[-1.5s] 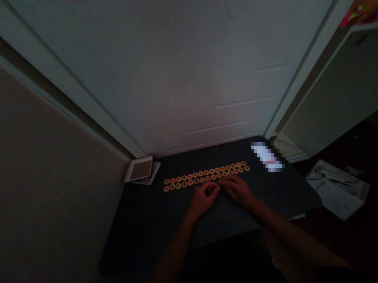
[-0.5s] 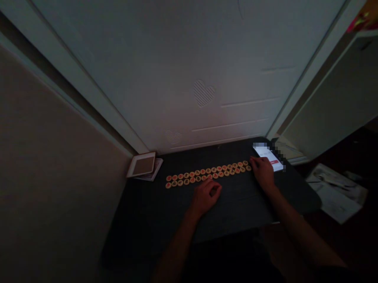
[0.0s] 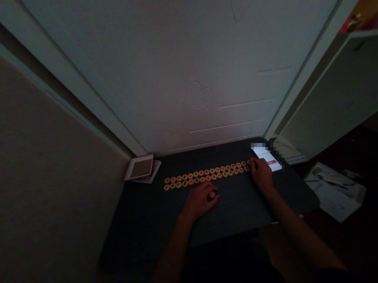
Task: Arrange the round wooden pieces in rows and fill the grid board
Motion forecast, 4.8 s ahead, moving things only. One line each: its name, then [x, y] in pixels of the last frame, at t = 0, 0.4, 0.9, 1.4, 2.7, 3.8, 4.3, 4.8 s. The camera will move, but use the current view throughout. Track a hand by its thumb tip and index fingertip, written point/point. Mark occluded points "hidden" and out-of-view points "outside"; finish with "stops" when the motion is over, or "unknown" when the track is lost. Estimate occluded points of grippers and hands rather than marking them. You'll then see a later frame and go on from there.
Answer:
round wooden chess piece: [213, 194] [211, 197] [216, 193] [220, 189] [219, 186] [227, 177] [251, 167] [252, 167]
right hand: [251, 161]/[250, 159] [236, 176]/[233, 174] [226, 187]/[223, 187] [224, 190]/[221, 189] [222, 192]/[218, 185] [230, 181]/[227, 176] [255, 172]/[252, 166] [254, 173]/[253, 169]

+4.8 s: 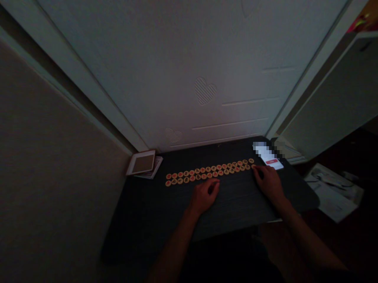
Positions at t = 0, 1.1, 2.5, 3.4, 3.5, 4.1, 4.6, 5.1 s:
left hand: [218, 187]/[219, 182] [218, 187]/[219, 182] [209, 188]/[211, 184] [177, 190]/[176, 182] [177, 189]/[175, 182] [200, 204]/[204, 193] [170, 177]/[171, 166] [156, 169]/[153, 166]
right hand: [255, 171]/[254, 167] [256, 172]/[253, 166] [241, 186]/[236, 182] [242, 184]/[238, 182] [242, 184]/[238, 183] [222, 199]/[215, 191] [224, 198]/[217, 191] [225, 198]/[219, 192]

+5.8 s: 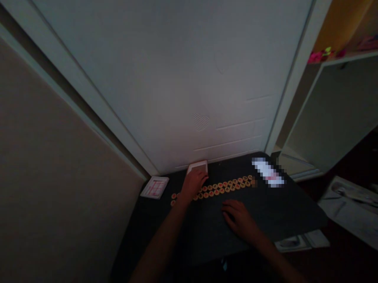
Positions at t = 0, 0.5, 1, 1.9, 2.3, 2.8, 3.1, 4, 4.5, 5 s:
white tray with red grid board: [155, 187] [155, 187] [156, 184] [218, 200] [219, 215] [212, 211] [213, 214] [220, 223] stops
left hand: [207, 178]/[207, 177] [198, 178]/[201, 174] [165, 190]/[164, 186] [222, 226]/[231, 219] [209, 215]/[200, 198] [213, 212]/[211, 208] [209, 219]/[211, 214] [209, 209]/[213, 213] [210, 207]/[217, 216] [209, 208]/[215, 214]
right hand: [227, 215]/[221, 211] [227, 214]/[221, 210] [227, 214]/[222, 211] [235, 205]/[234, 192] [234, 205]/[228, 200] [227, 209]/[225, 198] [233, 214]/[229, 209] [231, 216]/[225, 211] [225, 207]/[223, 207] [223, 204]/[223, 206]

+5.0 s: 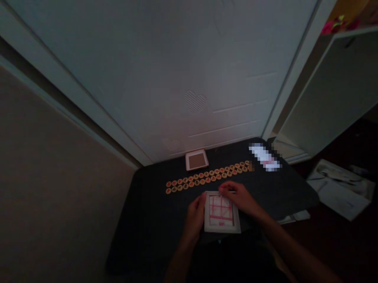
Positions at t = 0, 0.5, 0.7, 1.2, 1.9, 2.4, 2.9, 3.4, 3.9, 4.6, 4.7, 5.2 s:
white tray with red grid board: [221, 212] [221, 212] [216, 207] [215, 211] stops
left hand: [206, 195]/[211, 199] [203, 194]/[208, 201] [200, 195]/[204, 202] [205, 216]/[199, 199] [204, 217]/[203, 200] [206, 211]/[206, 197] [207, 203]/[206, 196] [208, 194]/[211, 195] [208, 194]/[209, 196] [207, 194]/[208, 197] stops
right hand: [220, 190]/[220, 192] [221, 189]/[220, 188] [225, 193]/[224, 185] [230, 206]/[227, 196] [228, 211]/[222, 196] [219, 199]/[215, 194] [219, 198]/[216, 196] [218, 192]/[215, 192] stops

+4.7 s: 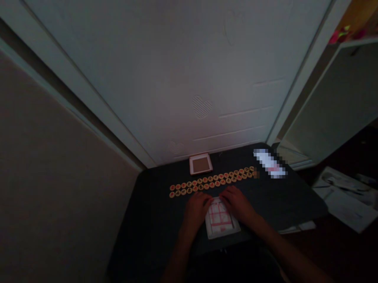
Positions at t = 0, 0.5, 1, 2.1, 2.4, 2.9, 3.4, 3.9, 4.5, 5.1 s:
left hand: [212, 199]/[213, 202] [210, 200]/[213, 201] [215, 200]/[215, 202] [208, 227]/[205, 208] [208, 229]/[206, 208] [201, 223]/[198, 208] [212, 246]/[200, 208] [208, 237]/[202, 210] [167, 202]/[169, 195] [170, 188]/[174, 186]
right hand: [222, 198]/[220, 199] [223, 197]/[220, 200] [219, 199]/[218, 201] [237, 214]/[232, 202] [237, 214]/[232, 202] [237, 212]/[232, 208] [238, 214]/[233, 211] [237, 212]/[232, 211] [242, 201]/[239, 198] [242, 199]/[240, 197]

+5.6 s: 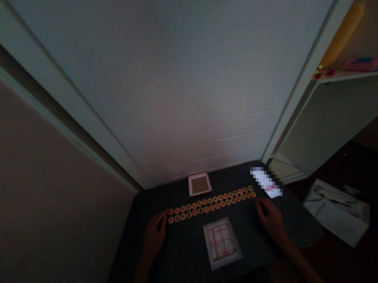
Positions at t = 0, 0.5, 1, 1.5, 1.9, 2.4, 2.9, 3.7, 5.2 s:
round wooden chess piece: [245, 189] [245, 189] [241, 184] [239, 182] [233, 194] [214, 232] [211, 234] hidden hidden
left hand: [166, 218]/[169, 212] [166, 220]/[171, 212] [163, 220]/[168, 212] [159, 227]/[163, 221] [200, 246]/[198, 233] [205, 247]/[205, 231] stops
right hand: [257, 206]/[254, 200] [252, 194]/[244, 190] [242, 184]/[240, 184] [240, 183]/[237, 182] [235, 198]/[232, 192] [217, 237]/[213, 231] [213, 238]/[208, 235] stops

